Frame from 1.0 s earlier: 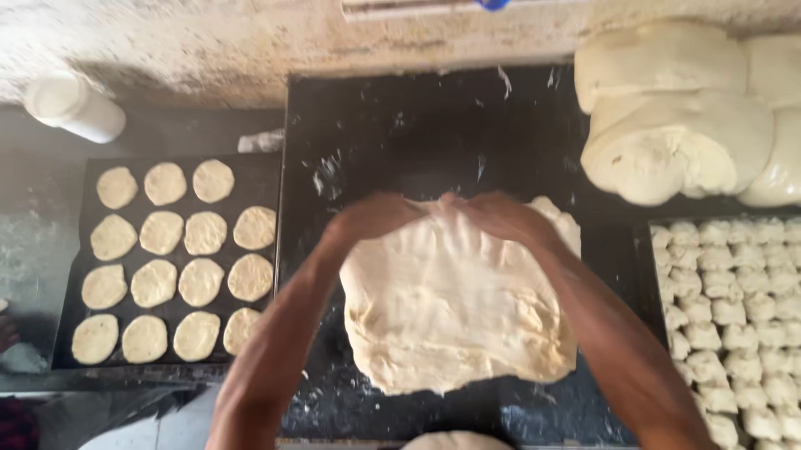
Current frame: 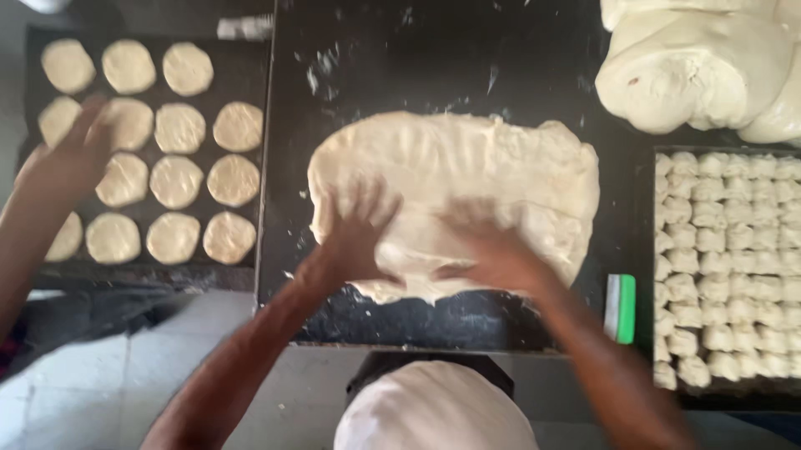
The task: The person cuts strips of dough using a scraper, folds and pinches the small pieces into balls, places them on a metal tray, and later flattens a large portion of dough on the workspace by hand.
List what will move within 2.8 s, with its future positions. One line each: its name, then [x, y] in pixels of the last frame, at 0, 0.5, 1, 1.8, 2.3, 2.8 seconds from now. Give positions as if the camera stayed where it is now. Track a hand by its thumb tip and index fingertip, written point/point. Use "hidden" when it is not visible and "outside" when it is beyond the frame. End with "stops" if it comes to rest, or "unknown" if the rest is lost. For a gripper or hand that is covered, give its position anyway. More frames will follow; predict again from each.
large flat slab of dough: [453, 204] [442, 201] [449, 202] [443, 232] [438, 188] [428, 185]
left hand: [397, 281]/[391, 206] [352, 287]/[344, 222] [389, 262]/[366, 192] [323, 160]/[313, 116] [301, 160]/[270, 109] [427, 253]/[415, 194]
right hand: [446, 278]/[452, 222] [493, 291]/[493, 253] [381, 229]/[390, 192] [339, 175]/[346, 132] [291, 215]/[294, 164] [477, 234]/[477, 192]

